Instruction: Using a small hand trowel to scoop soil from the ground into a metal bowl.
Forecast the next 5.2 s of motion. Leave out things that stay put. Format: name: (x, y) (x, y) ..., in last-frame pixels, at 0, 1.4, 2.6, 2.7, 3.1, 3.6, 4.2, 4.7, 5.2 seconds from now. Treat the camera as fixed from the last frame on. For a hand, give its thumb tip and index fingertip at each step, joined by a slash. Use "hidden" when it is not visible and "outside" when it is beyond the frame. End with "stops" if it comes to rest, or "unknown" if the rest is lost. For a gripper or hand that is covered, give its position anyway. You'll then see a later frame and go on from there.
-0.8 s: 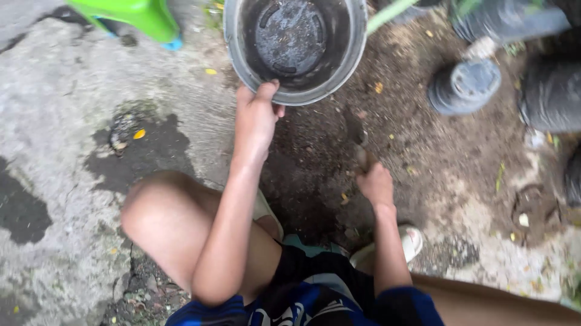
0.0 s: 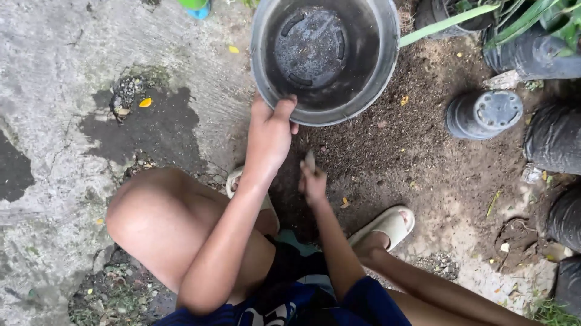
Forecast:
gray round pot-like bowl: (324, 53) (357, 64) (377, 49) (376, 48) (375, 51) (370, 57) (378, 65) (385, 74) (382, 66)
small hand trowel: (310, 157) (404, 138) (387, 166) (395, 157) (377, 125) (393, 183) (393, 169) (363, 135) (415, 166)
left hand: (291, 99)/(301, 100) (321, 104)/(323, 86) (334, 96)/(320, 63) (333, 94)/(318, 61) (330, 95)/(314, 63) (330, 106)/(323, 76) (340, 108)/(342, 93) (345, 115)/(346, 101) (344, 107)/(346, 97)
right hand: (301, 164)/(302, 173) (389, 165)/(403, 159) (375, 184)/(382, 182) (381, 175)/(393, 169) (368, 138)/(378, 137) (372, 203)/(386, 201) (375, 182)/(380, 178) (352, 144)/(350, 142) (394, 188)/(413, 177)

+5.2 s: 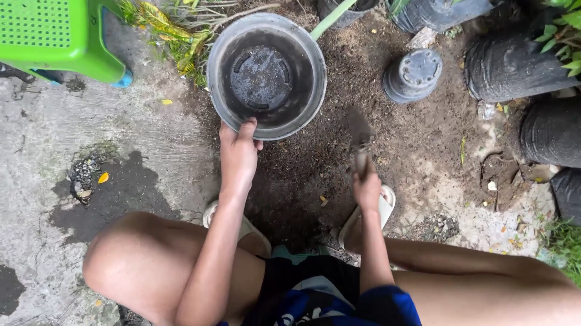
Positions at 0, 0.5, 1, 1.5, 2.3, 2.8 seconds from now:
small hand trowel: (360, 145) (334, 154) (345, 132) (309, 129) (335, 154) (320, 138)
right hand: (350, 172)/(364, 155) (328, 172)/(338, 158) (333, 159)/(348, 140) (305, 147)/(304, 134) (327, 171)/(337, 155) (331, 166)/(319, 139)

